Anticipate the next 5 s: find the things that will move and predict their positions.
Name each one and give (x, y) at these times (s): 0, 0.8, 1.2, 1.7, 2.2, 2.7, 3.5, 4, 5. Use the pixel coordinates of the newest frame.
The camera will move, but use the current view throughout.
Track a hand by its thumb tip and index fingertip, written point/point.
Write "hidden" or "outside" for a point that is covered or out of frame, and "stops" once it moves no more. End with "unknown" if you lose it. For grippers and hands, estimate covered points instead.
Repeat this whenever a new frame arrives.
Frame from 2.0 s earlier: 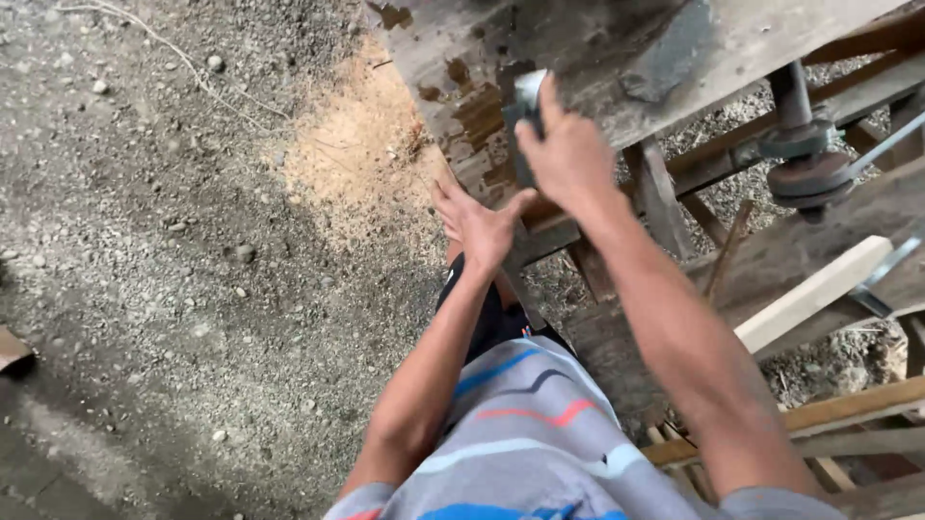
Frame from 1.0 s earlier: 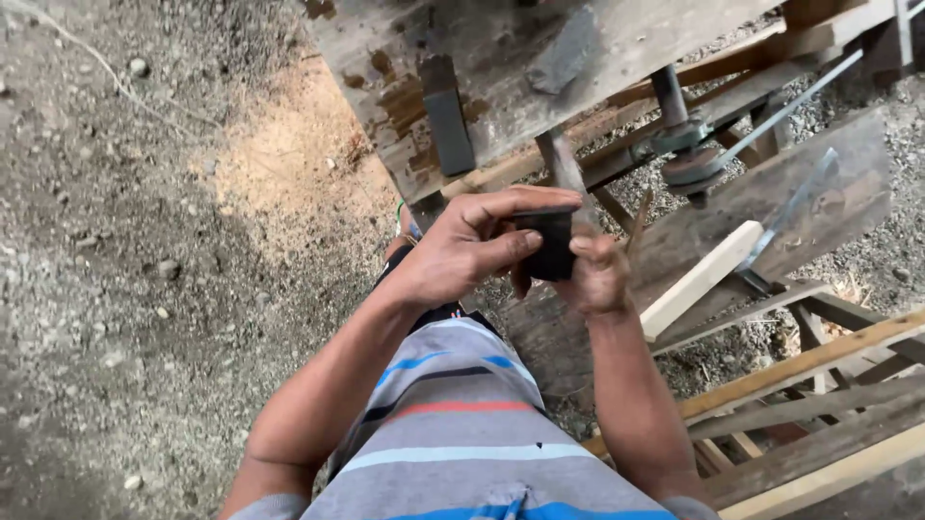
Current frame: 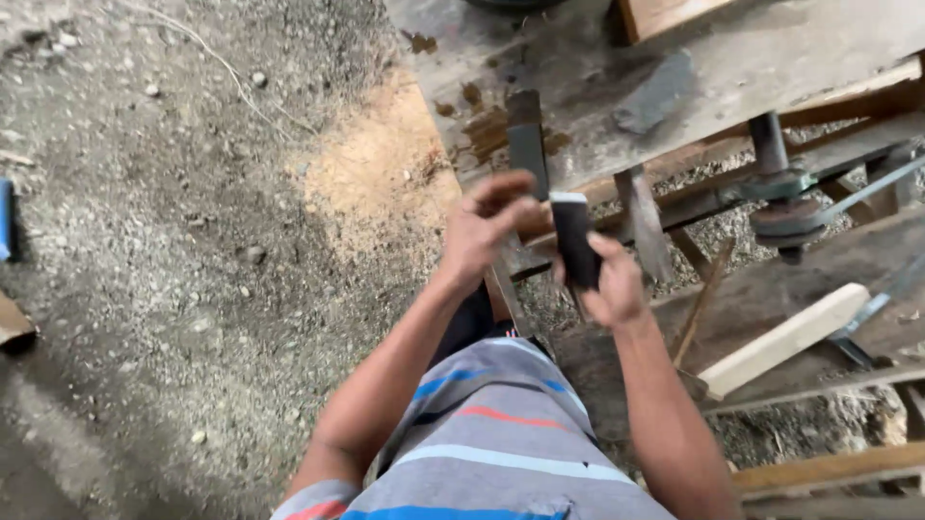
flat steel plane blade: (575, 240) (521, 180) (514, 190) (518, 176) (512, 151) (522, 196) (524, 170) (518, 148) (523, 192)
left hand: (534, 206)/(526, 180) (515, 203)/(447, 183) (512, 198)/(446, 183) (515, 198)/(444, 179) (514, 205)/(446, 182) (514, 205)/(448, 180) (517, 202)/(451, 176) stops
right hand: (586, 225)/(554, 239) (512, 198)/(536, 162) (501, 199)/(529, 165) (501, 193)/(528, 158) (496, 174)/(526, 141) (507, 203)/(534, 167) (509, 187)/(536, 152) (510, 168)/(533, 135) (509, 197)/(537, 161)

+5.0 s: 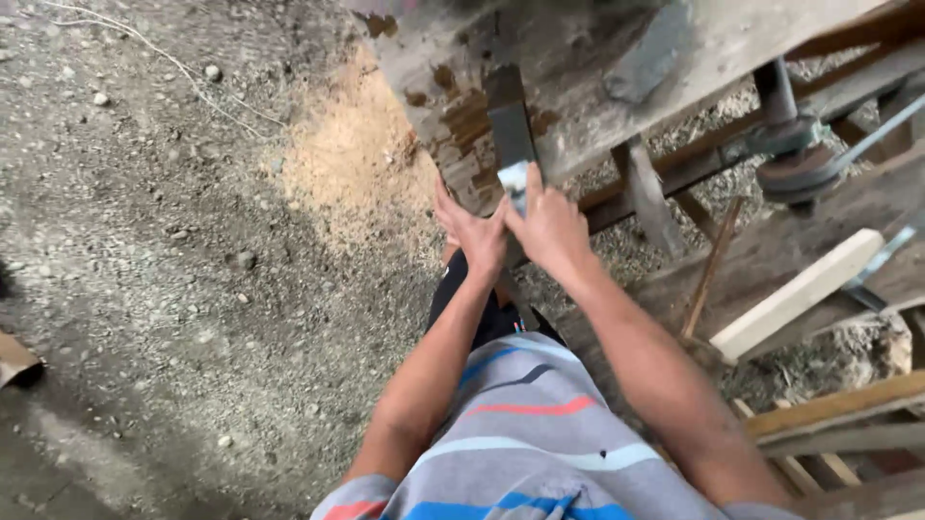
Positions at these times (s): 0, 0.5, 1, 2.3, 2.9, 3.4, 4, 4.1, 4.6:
flat steel plane blade: (517, 191) (525, 165) (511, 138) (530, 164) (511, 162) (511, 165) (517, 155) (513, 147) (511, 174)
right hand: (503, 198)/(529, 153) (507, 183)/(537, 148) (500, 164)/(528, 128) (518, 185)/(541, 147) (504, 183)/(522, 168) (501, 180)/(521, 143) (499, 181)/(520, 146) (500, 177)/(519, 140) (499, 188)/(518, 150)

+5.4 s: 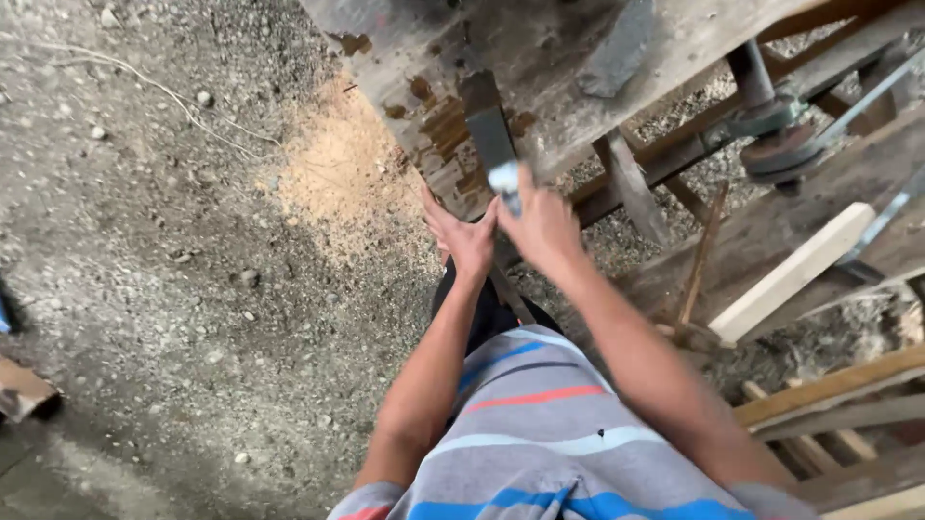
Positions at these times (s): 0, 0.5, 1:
flat steel plane blade: (509, 191) (490, 157) (506, 187)
left hand: (501, 207)/(425, 189) (497, 226)/(444, 203) (493, 210)/(439, 189)
right hand: (497, 204)/(519, 165) (490, 184)/(515, 150) (499, 194)/(519, 169)

